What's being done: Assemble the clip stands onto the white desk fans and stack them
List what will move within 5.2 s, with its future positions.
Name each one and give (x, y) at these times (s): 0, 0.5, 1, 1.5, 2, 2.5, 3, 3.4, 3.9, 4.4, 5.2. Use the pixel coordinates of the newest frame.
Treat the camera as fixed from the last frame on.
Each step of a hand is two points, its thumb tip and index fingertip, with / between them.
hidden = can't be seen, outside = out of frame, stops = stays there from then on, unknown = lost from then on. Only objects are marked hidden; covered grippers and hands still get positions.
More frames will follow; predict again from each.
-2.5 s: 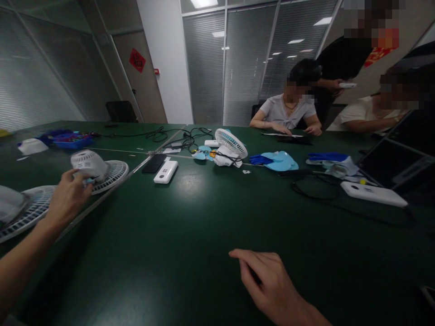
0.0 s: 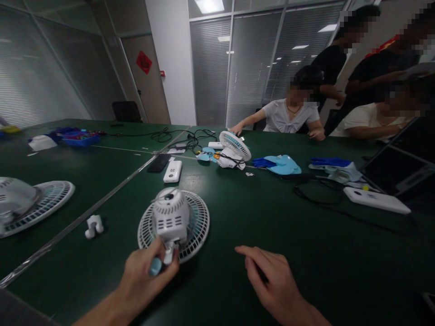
white fan without motor cap: (173, 221) (257, 221) (259, 223) (255, 223) (256, 222) (257, 219) (257, 220) (257, 220) (258, 221) (258, 222) (255, 217)
white forked stand bracket: (94, 226) (94, 226) (93, 226) (153, 228) (256, 260) (251, 245) (256, 248) (258, 263) (271, 277) (263, 262) (251, 239)
light blue knob screw: (156, 266) (245, 260) (281, 282) (289, 228) (290, 228) (287, 229) (286, 228) (286, 229) (285, 230) (284, 231) (281, 259)
left hand: (175, 252)/(162, 264) (255, 275)/(251, 256) (137, 228)/(138, 207) (152, 234)/(161, 215) (243, 277)/(243, 247) (235, 260)/(231, 237) (243, 273)/(241, 252) (242, 268)/(239, 254) (256, 282)/(239, 259) (247, 253)/(240, 248) (248, 278)/(244, 245)
right hand: (251, 261)/(238, 251) (262, 266)/(255, 246) (270, 279)/(273, 273) (286, 228)/(285, 221) (285, 230)/(283, 223) (284, 231)/(281, 224) (283, 231)/(280, 224) (282, 231)/(280, 224) (282, 234)/(279, 225) (280, 234)/(278, 226) (279, 262)/(279, 250)

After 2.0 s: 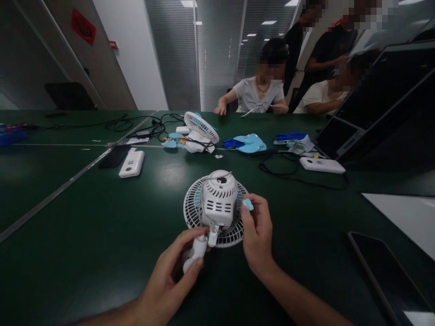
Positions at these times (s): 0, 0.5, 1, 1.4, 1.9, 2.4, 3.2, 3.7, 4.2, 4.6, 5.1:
white forked stand bracket: (195, 253) (198, 216) (191, 212) (200, 234) (226, 253) (216, 248) (155, 195) (134, 190) (132, 193) (128, 193) (129, 197)
light blue knob screw: (248, 205) (245, 205) (245, 205) (245, 206) (243, 208) (241, 208) (235, 238) (227, 243) (220, 235) (217, 237) (217, 240)
left hand: (199, 264)/(202, 233) (190, 250)/(190, 226) (196, 262)/(198, 240) (196, 257)/(197, 242) (210, 267)/(198, 246) (204, 240)/(200, 234) (204, 264)/(202, 232) (204, 266)/(203, 238) (203, 264)/(200, 237) (203, 268)/(200, 233) (204, 266)/(203, 229)
right hand: (243, 207)/(243, 200) (242, 209)/(240, 202) (242, 208)/(239, 202) (241, 209)/(239, 202) (240, 212)/(237, 204) (238, 212)/(236, 205) (235, 241)/(233, 230) (229, 250)/(228, 240) (224, 242)/(220, 241) (216, 244)/(218, 238) (220, 241)/(213, 236)

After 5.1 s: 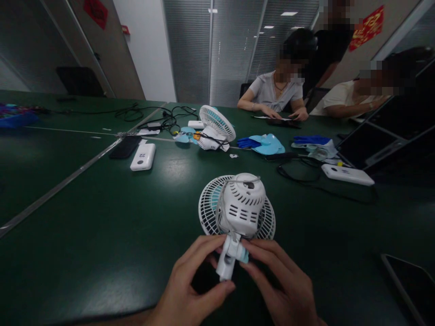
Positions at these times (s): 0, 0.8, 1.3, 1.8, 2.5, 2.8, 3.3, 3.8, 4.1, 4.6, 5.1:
white forked stand bracket: (228, 257) (229, 259) (230, 260) (229, 260) (229, 260) (229, 259) (228, 258) (228, 259) (227, 258) (226, 258) (211, 244)
light blue knob screw: (244, 255) (245, 255) (245, 255) (246, 255) (245, 254) (244, 253) (245, 252) (245, 257) (244, 254) (243, 254) (225, 247)
left hand: (230, 284)/(230, 241) (231, 286)/(231, 246) (231, 286)/(231, 246) (231, 287)/(231, 246) (229, 284)/(230, 246) (229, 284)/(229, 247) (228, 282)/(229, 246) (228, 282)/(229, 247) (227, 280)/(229, 247) (228, 280)/(229, 245) (209, 255)/(217, 225)
right hand: (247, 256)/(240, 249) (250, 248)/(245, 258) (251, 252)/(245, 254) (251, 247)/(245, 252) (246, 264)/(245, 250) (249, 257)/(244, 253) (249, 257)/(244, 253) (250, 263)/(241, 257) (248, 265)/(245, 253) (249, 262)/(244, 251) (258, 252)/(247, 256)

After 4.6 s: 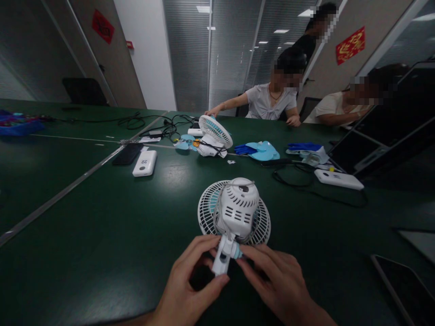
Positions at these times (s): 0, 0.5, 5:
white fan without motor cap: (236, 210) (234, 210) (37, 166)
white forked stand bracket: (223, 256) (209, 241) (7, 188)
light blue knob screw: (239, 253) (221, 243) (21, 181)
left hand: (225, 277)/(226, 244) (208, 254)/(215, 225) unknown
right hand: (245, 260)/(240, 249) (253, 250)/(243, 255) (246, 255)/(240, 267)

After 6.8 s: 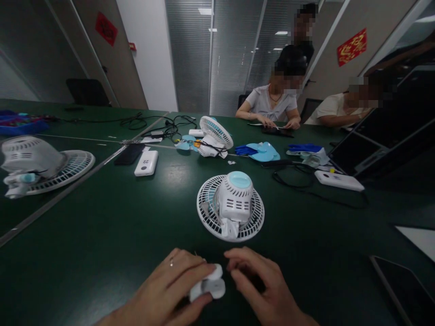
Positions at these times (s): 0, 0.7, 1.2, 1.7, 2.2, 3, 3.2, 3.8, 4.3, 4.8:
white forked stand bracket: (208, 285) (217, 255) (233, 250) (223, 236) (217, 236) (219, 239) (218, 235) stops
white knob screw: (243, 250) (271, 256) (253, 233) (245, 234) (237, 229) (229, 230) stops
left hand: (197, 287)/(214, 265) (228, 260)/(220, 258) (244, 253)/(224, 252) (224, 233)/(219, 230) (215, 230)/(215, 228) (216, 230)/(217, 232) (214, 229)/(214, 222) (204, 231)/(213, 223) (217, 242)/(215, 221) (216, 242)/(216, 223)
right hand: (233, 277)/(222, 263) (269, 259)/(262, 249) (256, 237)/(250, 227) (248, 237)/(241, 227) (243, 234)/(236, 228) (238, 235)/(232, 234) (231, 230)/(228, 227) (226, 231)/(228, 236) (237, 236)/(227, 227) (231, 233)/(227, 231)

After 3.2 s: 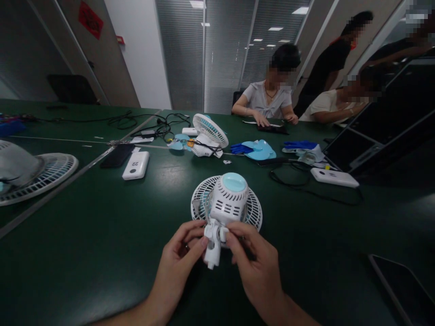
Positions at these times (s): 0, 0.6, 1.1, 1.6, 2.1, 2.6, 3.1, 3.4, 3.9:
left hand: (209, 238)/(209, 229) (198, 241)/(207, 230) (212, 254)/(209, 228) (211, 254)/(211, 231) (211, 252)/(210, 230) (210, 253)/(209, 231) (210, 254)/(208, 230) (210, 252)/(207, 229) (211, 250)/(203, 221)
right hand: (228, 238)/(224, 236) (222, 239)/(224, 245) (234, 244)/(223, 236) (227, 242)/(223, 239) (230, 242)/(224, 240) (227, 244)/(223, 238) (227, 243)/(223, 239) (225, 250)/(220, 237) (226, 237)/(222, 238)

